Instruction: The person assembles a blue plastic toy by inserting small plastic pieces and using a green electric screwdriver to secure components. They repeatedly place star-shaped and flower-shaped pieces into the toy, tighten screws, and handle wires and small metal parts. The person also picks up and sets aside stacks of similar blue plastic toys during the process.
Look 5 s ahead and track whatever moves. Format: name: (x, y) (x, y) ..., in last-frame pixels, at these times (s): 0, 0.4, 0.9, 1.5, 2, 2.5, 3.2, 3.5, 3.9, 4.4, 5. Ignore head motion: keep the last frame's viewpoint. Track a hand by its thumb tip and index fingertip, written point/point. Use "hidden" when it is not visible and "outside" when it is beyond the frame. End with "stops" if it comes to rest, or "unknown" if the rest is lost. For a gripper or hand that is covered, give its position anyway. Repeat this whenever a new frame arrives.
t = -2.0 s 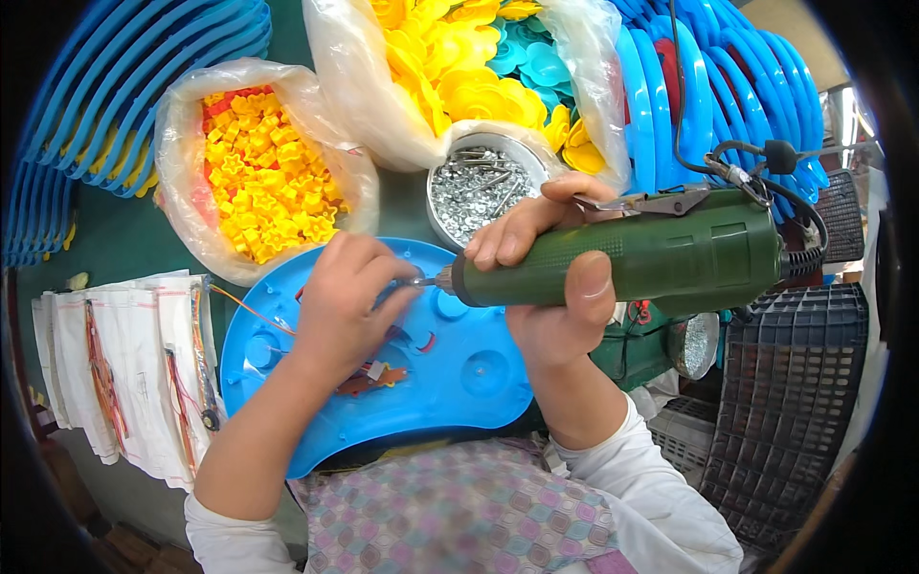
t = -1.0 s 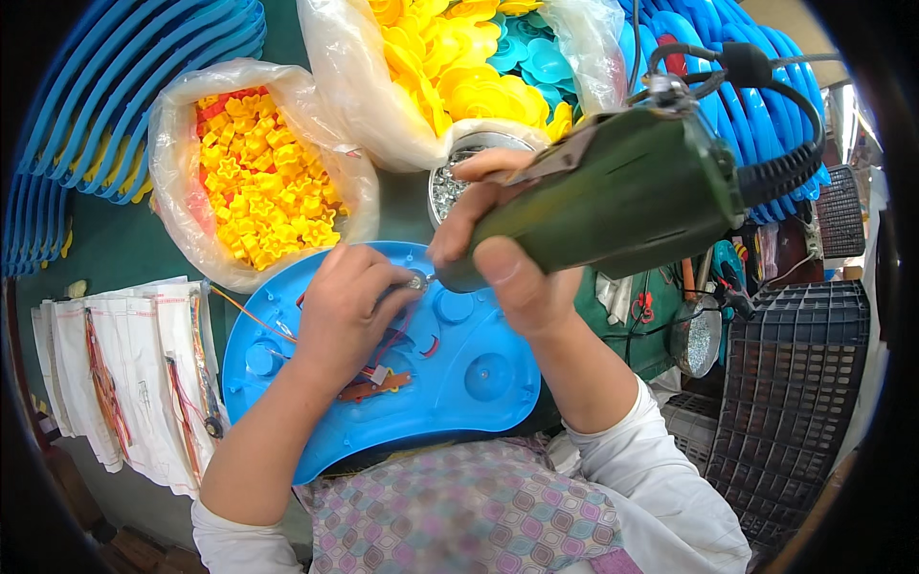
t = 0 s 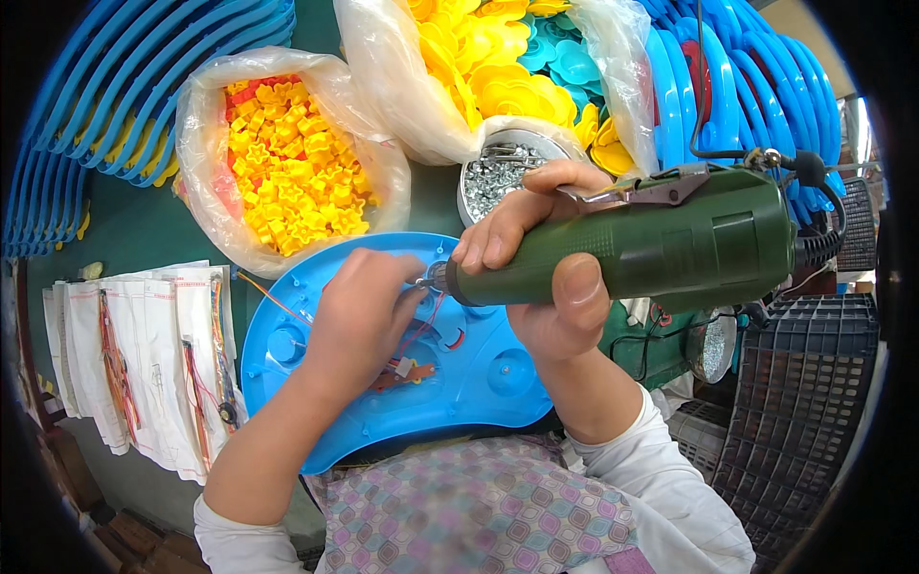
green electric screwdriver: (625, 247) (614, 239) (600, 208) (696, 241) (669, 197) stops
left hand: (413, 300)/(418, 271) (413, 298)/(405, 277) (418, 294)/(411, 280) (377, 289)/(377, 267) (309, 325)/(318, 314) (353, 372)/(341, 375) (335, 328)/(336, 306) (345, 334)/(335, 313) (348, 338)/(317, 316) (355, 340)/(324, 319) (355, 346)/(340, 321)
right hand: (578, 274)/(527, 160) (554, 256)/(522, 164) (463, 262)/(465, 171) (682, 214)/(675, 198) (475, 319)/(486, 282) (378, 353)/(368, 333) (377, 314)/(349, 307) (372, 327)/(352, 319) (358, 314)/(349, 309) (358, 313)/(349, 305) (399, 279)/(387, 271)

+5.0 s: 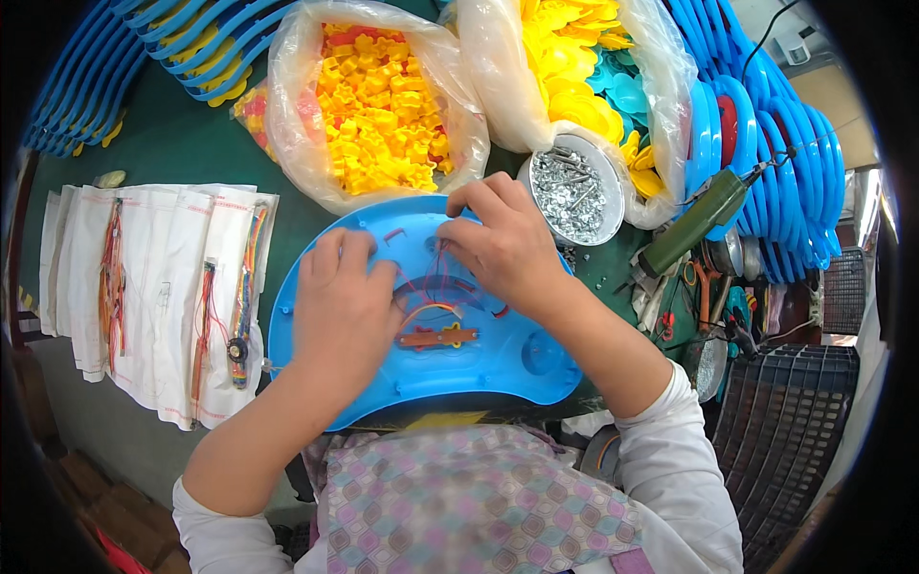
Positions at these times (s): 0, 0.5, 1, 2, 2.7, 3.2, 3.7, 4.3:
left hand: (393, 304)/(388, 274) (418, 292)/(425, 250) (416, 285)/(430, 252) (272, 351)/(273, 318) unknown
right hand: (452, 245)/(447, 233) (463, 273)/(459, 266) (486, 280)/(479, 270) (537, 285)/(529, 262) (551, 291)/(547, 282) (592, 139)/(603, 124) (563, 124)/(573, 116) (561, 86)/(586, 64)

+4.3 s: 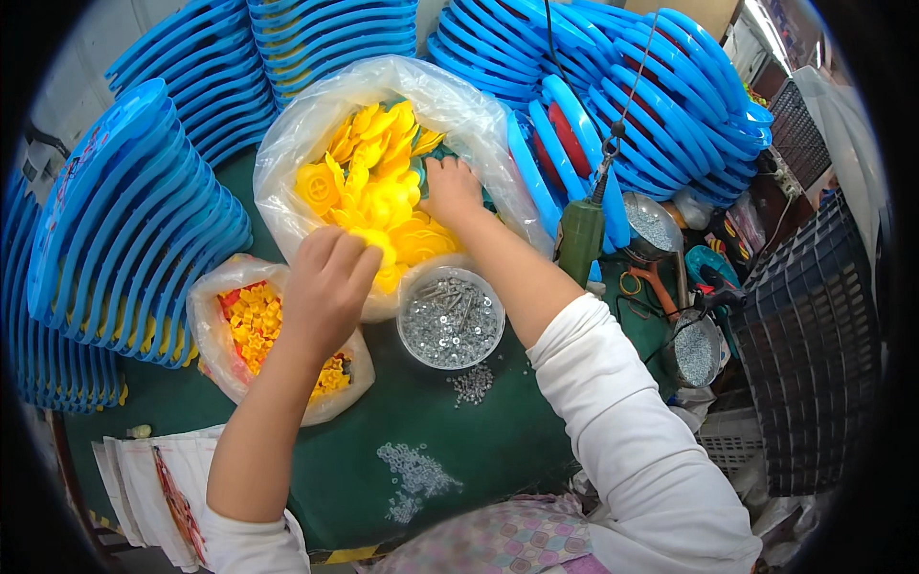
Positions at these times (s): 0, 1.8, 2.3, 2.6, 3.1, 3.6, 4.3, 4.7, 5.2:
blue plastic toy shell: hidden (648, 337) (401, 444) (388, 447) (404, 440) (396, 439) (398, 446) (387, 459) (387, 459)
yellow flower piece: (373, 247) (370, 565) hidden hidden hidden hidden hidden hidden hidden
left hand: (364, 272)/(371, 256) (546, 419)/(566, 384) (241, 480)/(277, 438) (313, 532)/(283, 496) (325, 514)/(295, 498) (334, 508)/(301, 493) (401, 524)/(390, 513) (330, 441)/(316, 432) (237, 282)/(242, 254)
right hand: (421, 203)/(430, 166) (602, 414)/(622, 401) (540, 406)/(535, 337) (492, 422)/(484, 377) (497, 420)/(500, 387) (502, 422)/(499, 387) (504, 361)/(501, 347) (340, 364)/(337, 351) (322, 359)/(319, 343)

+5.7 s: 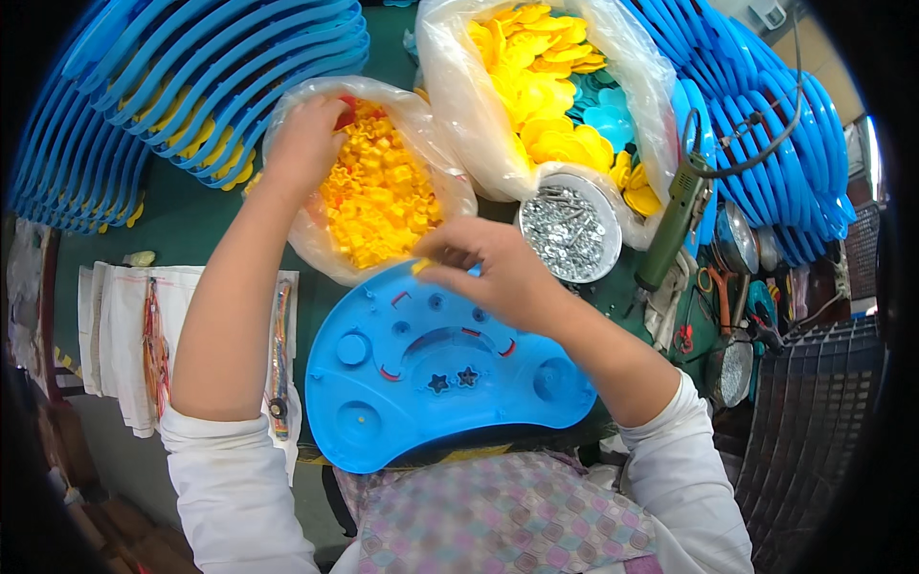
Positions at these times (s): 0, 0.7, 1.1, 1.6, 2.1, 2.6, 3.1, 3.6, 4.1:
blue plastic toy shell: (448, 359) (448, 359) (448, 359) (456, 355) (452, 347) (449, 344) (448, 343) (448, 334) (452, 342)
yellow star piece: (421, 265) (469, 352) (470, 387) (468, 377) stops
red star piece: (345, 115) (333, 136) (448, 384) (446, 378) (440, 377) (435, 370) (439, 376) stops
left hand: (335, 133)/(343, 107) (338, 141)/(328, 131) (435, 394)/(439, 386) (425, 394)/(437, 385) (430, 390)/(431, 377) (428, 373)/(428, 359) (430, 433)/(425, 431) (445, 419)/(443, 407) (453, 427)/(450, 419)
right hand: (425, 279)/(419, 255) (466, 357)/(464, 332) (465, 376)/(466, 360) (482, 426)/(473, 404) (481, 415)/(464, 395) (482, 409)/(474, 398) (470, 425)/(471, 416) (493, 390)/(489, 382) (467, 362)/(465, 356)

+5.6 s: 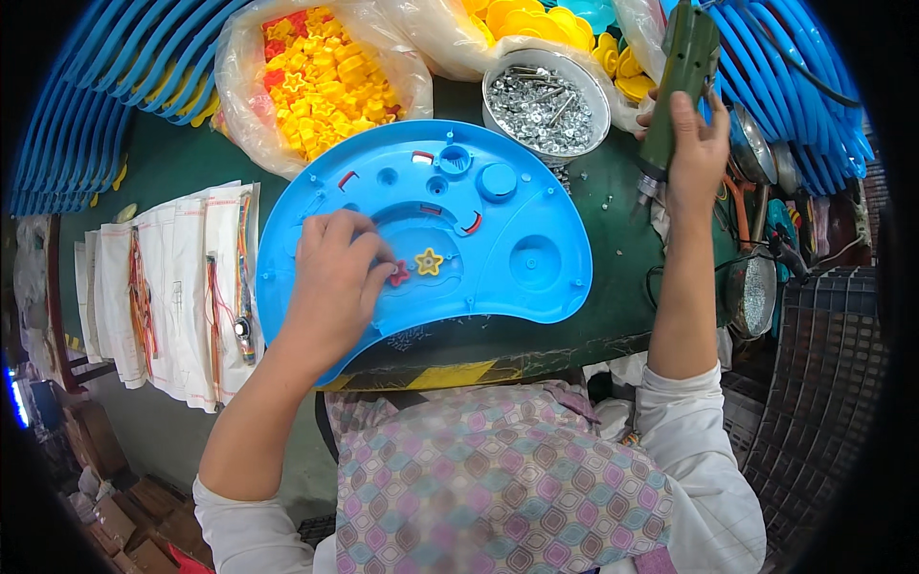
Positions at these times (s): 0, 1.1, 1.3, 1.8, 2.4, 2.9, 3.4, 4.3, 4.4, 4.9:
green electric screwdriver: (678, 89) (677, 312) (657, 336) (602, 370) (624, 386) (634, 359) (540, 411) (501, 401) (513, 400) (602, 342)
brown circuit board with wires: (214, 330) (214, 330) (214, 330) (214, 330) (214, 330) (214, 330) (214, 330) (218, 345) (193, 346) (211, 355)
left hand: (384, 271)/(383, 261) (385, 268)/(383, 259) (388, 266)/(383, 259) (398, 265)/(387, 257) (394, 264)/(385, 254) (426, 325)/(425, 303) (407, 331)/(401, 313) (210, 335)/(201, 338) (186, 338)/(180, 328) (208, 366)/(205, 357)
right hand: (677, 92)/(684, 81) (729, 401)/(532, 177) (693, 423)/(525, 205) (587, 465)/(516, 263) (662, 477)/(553, 255) (704, 447)/(576, 208) (670, 494)/(525, 211) (643, 484)/(487, 211) (650, 485)/(495, 212) (709, 440)/(559, 194)

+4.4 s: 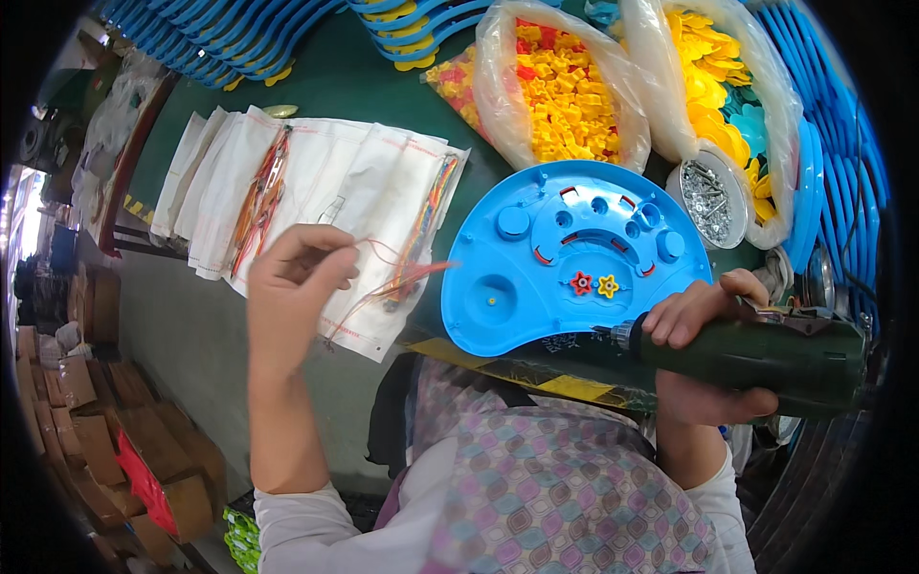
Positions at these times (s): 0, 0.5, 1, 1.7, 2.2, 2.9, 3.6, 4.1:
green electric screwdriver: (750, 356) (764, 349) (765, 342) (778, 339) (794, 332) (773, 317) (765, 350) (724, 365)
brown circuit board with wires: (352, 265) (374, 284) (70, 329) (154, 334) (599, 278) (595, 290) (599, 288) (604, 285)
left hand: (349, 254)/(343, 242) (361, 293)/(365, 282) (65, 339)/(71, 314) (118, 334)/(119, 297) (588, 297)/(585, 275) (576, 295)/(581, 281) stops
right hand: (770, 442)/(727, 264) (789, 432)/(744, 268) (800, 388)/(745, 258) (812, 395)/(764, 259) (819, 403)/(786, 253) (778, 353)/(709, 235) (787, 422)/(712, 276) (698, 412)/(671, 291)

